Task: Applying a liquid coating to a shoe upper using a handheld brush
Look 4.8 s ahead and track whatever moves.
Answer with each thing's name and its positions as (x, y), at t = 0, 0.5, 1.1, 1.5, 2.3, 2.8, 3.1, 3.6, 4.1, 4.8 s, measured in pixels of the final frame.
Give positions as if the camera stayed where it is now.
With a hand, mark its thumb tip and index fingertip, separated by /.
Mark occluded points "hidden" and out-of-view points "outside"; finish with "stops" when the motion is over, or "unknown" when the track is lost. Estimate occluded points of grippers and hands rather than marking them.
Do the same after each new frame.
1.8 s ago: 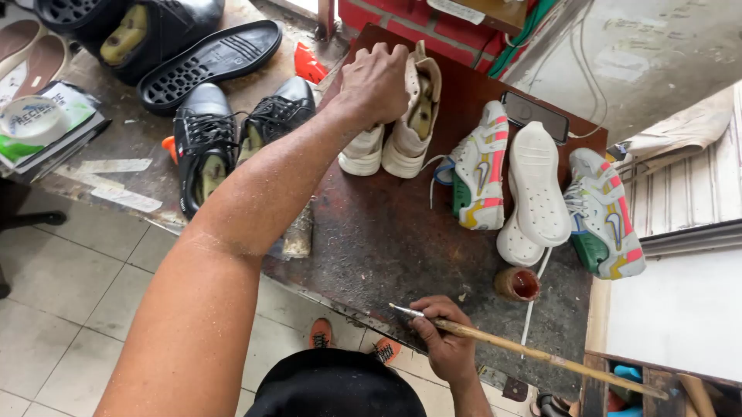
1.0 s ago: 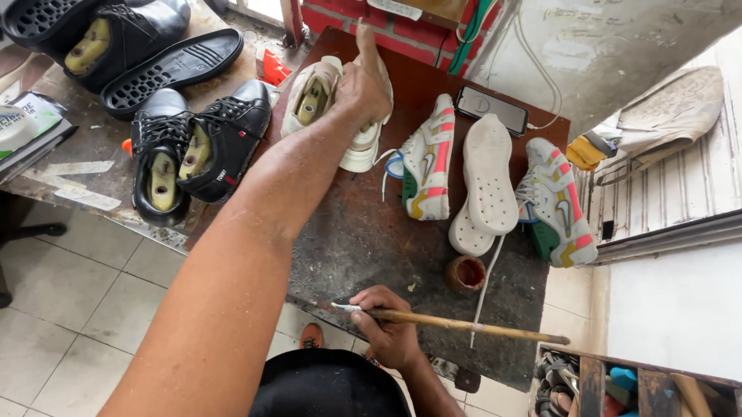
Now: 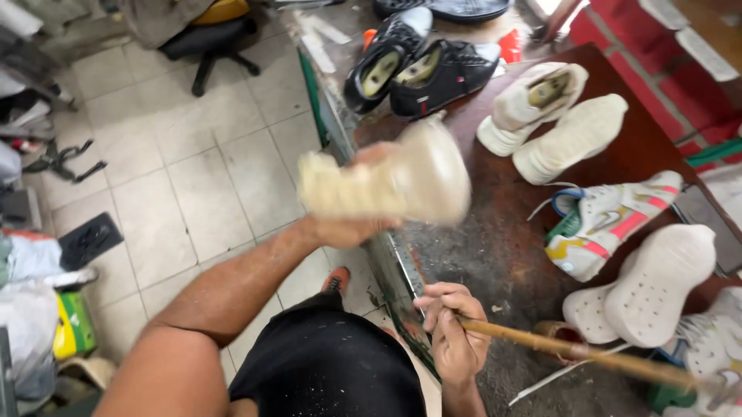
cream shoe upper on a last: (388, 183) (355, 272) (322, 276) (304, 299) (358, 393) (362, 393) (375, 369) (385, 380) (366, 383) (353, 387)
long wooden-handled brush: (568, 350) (443, 220) (389, 252) outside outside outside (699, 393) (580, 394) (547, 346) (513, 348)
left hand: (402, 226)/(404, 150) (350, 243)/(342, 207) (324, 259)/(338, 232) (318, 273)/(336, 254) (370, 385)/(383, 330) (374, 369)/(367, 288) (383, 350)/(382, 275) (393, 373)/(384, 278) (371, 379)/(361, 277) (351, 380)/(345, 284)
right hand: (449, 312)/(444, 301) (384, 338)/(387, 269) (326, 327)/(365, 291) outside/(469, 394) (597, 362)/(607, 361) (612, 344)/(628, 353) (632, 350)/(642, 365) (483, 374)/(503, 358) (456, 336)/(483, 324) (423, 343)/(457, 331)

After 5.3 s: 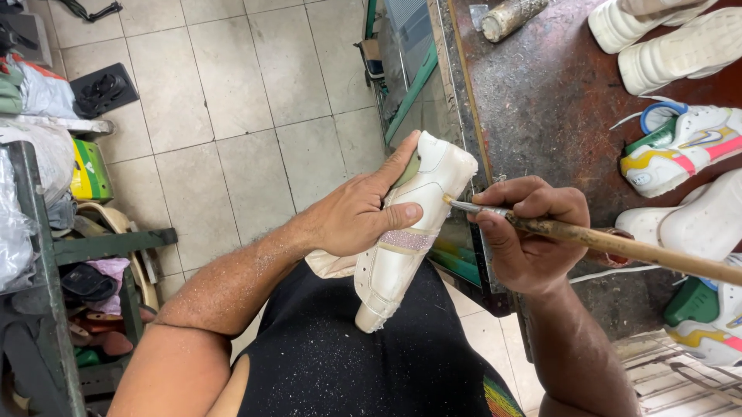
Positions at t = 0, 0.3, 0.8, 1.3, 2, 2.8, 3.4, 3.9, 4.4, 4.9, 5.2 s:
cream shoe upper on a last: (410, 232) (409, 233) (411, 235) (415, 239) (417, 242) (415, 238) (410, 234) (408, 229) (408, 239) (413, 258) (417, 288)
long wooden-handled brush: (597, 240) (582, 256) (591, 240) (646, 199) (679, 187) (659, 142) (584, 225) (584, 246) outside outside (688, 290)
left hand: (419, 209)/(414, 132) (419, 212)/(413, 133) (421, 216)/(417, 135) (424, 223)/(422, 138) (420, 231)/(426, 143) (416, 223)/(419, 144) (422, 212)/(419, 138) (415, 203)/(414, 142) (409, 226)/(424, 168) (417, 244)/(427, 180) (418, 284)/(416, 208)
right hand: (483, 215)/(527, 210) (473, 231)/(511, 226) (468, 241)/(514, 222) (518, 189)/(575, 174) (544, 196)/(592, 184) (545, 152)/(579, 144) (480, 206)/(520, 206) (446, 266)/(459, 261) (653, 261)/(660, 257) (676, 254)/(684, 258) (715, 279)/(690, 295)

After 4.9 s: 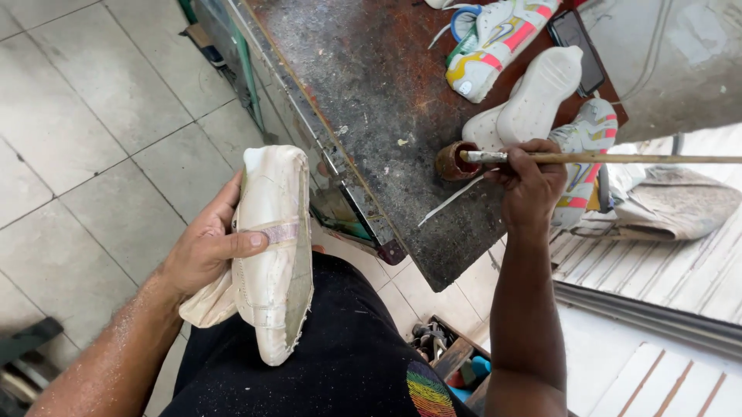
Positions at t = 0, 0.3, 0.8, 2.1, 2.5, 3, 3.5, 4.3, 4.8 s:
cream shoe upper on a last: (274, 251) (288, 280) (252, 324) (213, 345) (223, 351) (231, 348) (234, 350) (244, 354) (243, 364)
long wooden-handled brush: (603, 159) (533, 177) (389, 284) (350, 363) (358, 368) (378, 368) (361, 328) (376, 255) (345, 278)
left hand: (262, 237)/(263, 163) (277, 279)/(262, 197) (241, 342)/(211, 238) (208, 366)/(147, 270) (219, 370)/(159, 273) (223, 362)/(167, 272) (227, 364)/(173, 273) (237, 380)/(195, 268) (240, 384)/(188, 275)
right hand: (515, 150)/(522, 151) (548, 160)/(536, 181) (326, 308)/(332, 289) (275, 395)/(293, 379) (296, 414)/(303, 405) (303, 401)/(328, 387) (286, 354)/(308, 338) (310, 281)/(331, 274) (286, 313)/(289, 306)

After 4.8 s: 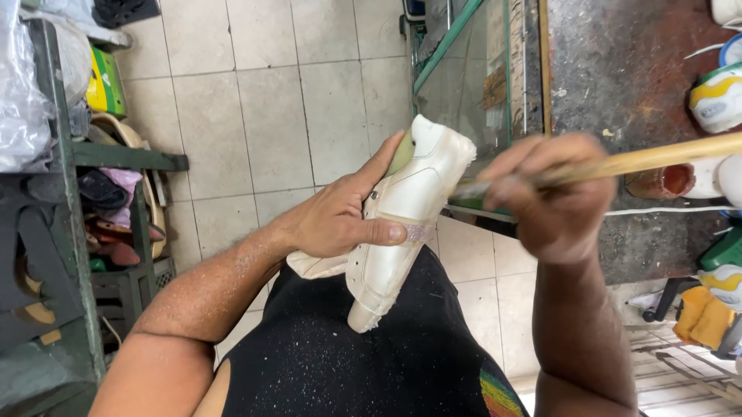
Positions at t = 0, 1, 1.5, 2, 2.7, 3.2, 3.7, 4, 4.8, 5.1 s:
cream shoe upper on a last: (403, 222) (386, 218) (368, 223) (392, 227) (396, 219) (400, 216) stops
long wooden-handled brush: (597, 168) (512, 207) (562, 280) outside (741, 224) (549, 271) (541, 283) (535, 304) (535, 266) (540, 259)
left hand: (401, 233)/(397, 131) (381, 221)/(368, 140) (361, 239)/(376, 145) (380, 230)/(411, 159) (395, 216)/(403, 173) (415, 212)/(397, 170) (405, 208)/(381, 174) (404, 207)/(381, 177) (410, 214)/(386, 169) (411, 217)/(386, 166)
right hand: (502, 183)/(517, 173) (434, 241)/(450, 235) (427, 278)/(435, 277) (691, 184)/(711, 181) outside (467, 279)/(487, 262) (443, 278)/(460, 272) (429, 289)/(437, 287) (439, 267)/(458, 260) (450, 257)/(469, 249)

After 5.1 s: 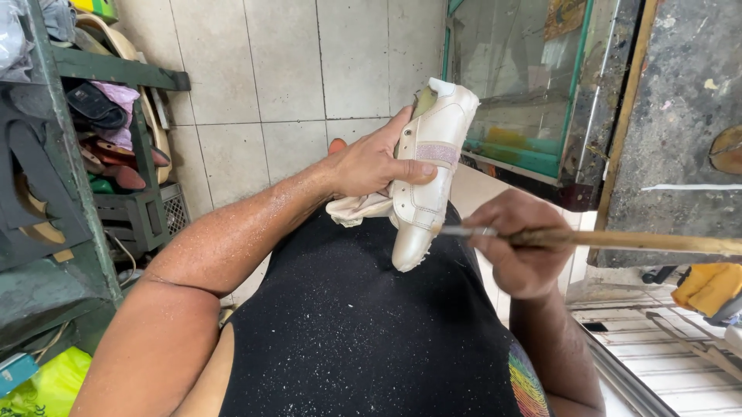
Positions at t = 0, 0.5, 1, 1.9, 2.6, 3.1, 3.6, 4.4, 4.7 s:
cream shoe upper on a last: (428, 174) (426, 176) (420, 178) (416, 177) (402, 173) (378, 213) (388, 199) (385, 162) (393, 140)
long wooden-handled brush: (591, 239) (598, 193) (583, 283) (583, 257) (620, 227) (557, 135) (540, 128) (630, 214) outside
left hand: (440, 173)/(414, 105) (447, 181)/(419, 111) (435, 163)/(412, 122) (416, 162)/(410, 121) (390, 146)/(413, 123) (392, 180)/(429, 198) (294, 226)/(363, 147) (376, 214)/(391, 115) (394, 195)/(399, 85)
right hand: (480, 224)/(505, 218) (485, 196)/(512, 188) (455, 265)/(480, 275) (445, 223)/(469, 231) (428, 261)/(430, 251) (467, 243)/(484, 181) (464, 240)/(466, 187) (526, 223)/(517, 217) outside

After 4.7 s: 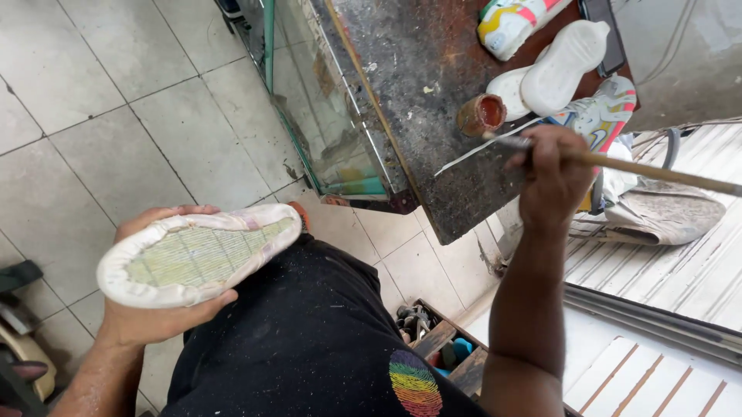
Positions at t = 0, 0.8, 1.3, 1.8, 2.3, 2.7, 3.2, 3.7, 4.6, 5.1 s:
cream shoe upper on a last: (197, 255) (242, 230) (255, 240) (243, 250) (246, 247) (251, 245) (254, 248) (258, 249) stops
long wooden-handled brush: (614, 164) (613, 112) (441, 215) (393, 215) (390, 221) (393, 232) (404, 261) (396, 296) (398, 294) (406, 257)
left hand: (230, 296)/(174, 212) (267, 264)/(231, 198) (281, 250)/(256, 211) (264, 267)/(243, 219) (263, 262)/(246, 217) (262, 257)/(249, 216) (260, 266)/(251, 217) (256, 272)/(252, 217) (256, 277)/(251, 219) (262, 274)/(253, 218)
right hand: (538, 140)/(530, 146) (528, 107)/(540, 105) (421, 226)/(416, 214) (312, 253)/(328, 235) (303, 252)/(319, 239) (292, 259)/(312, 248) (286, 272)/(304, 268) (287, 280)/(301, 283) (281, 279)/(299, 280) (289, 275)/(309, 270)

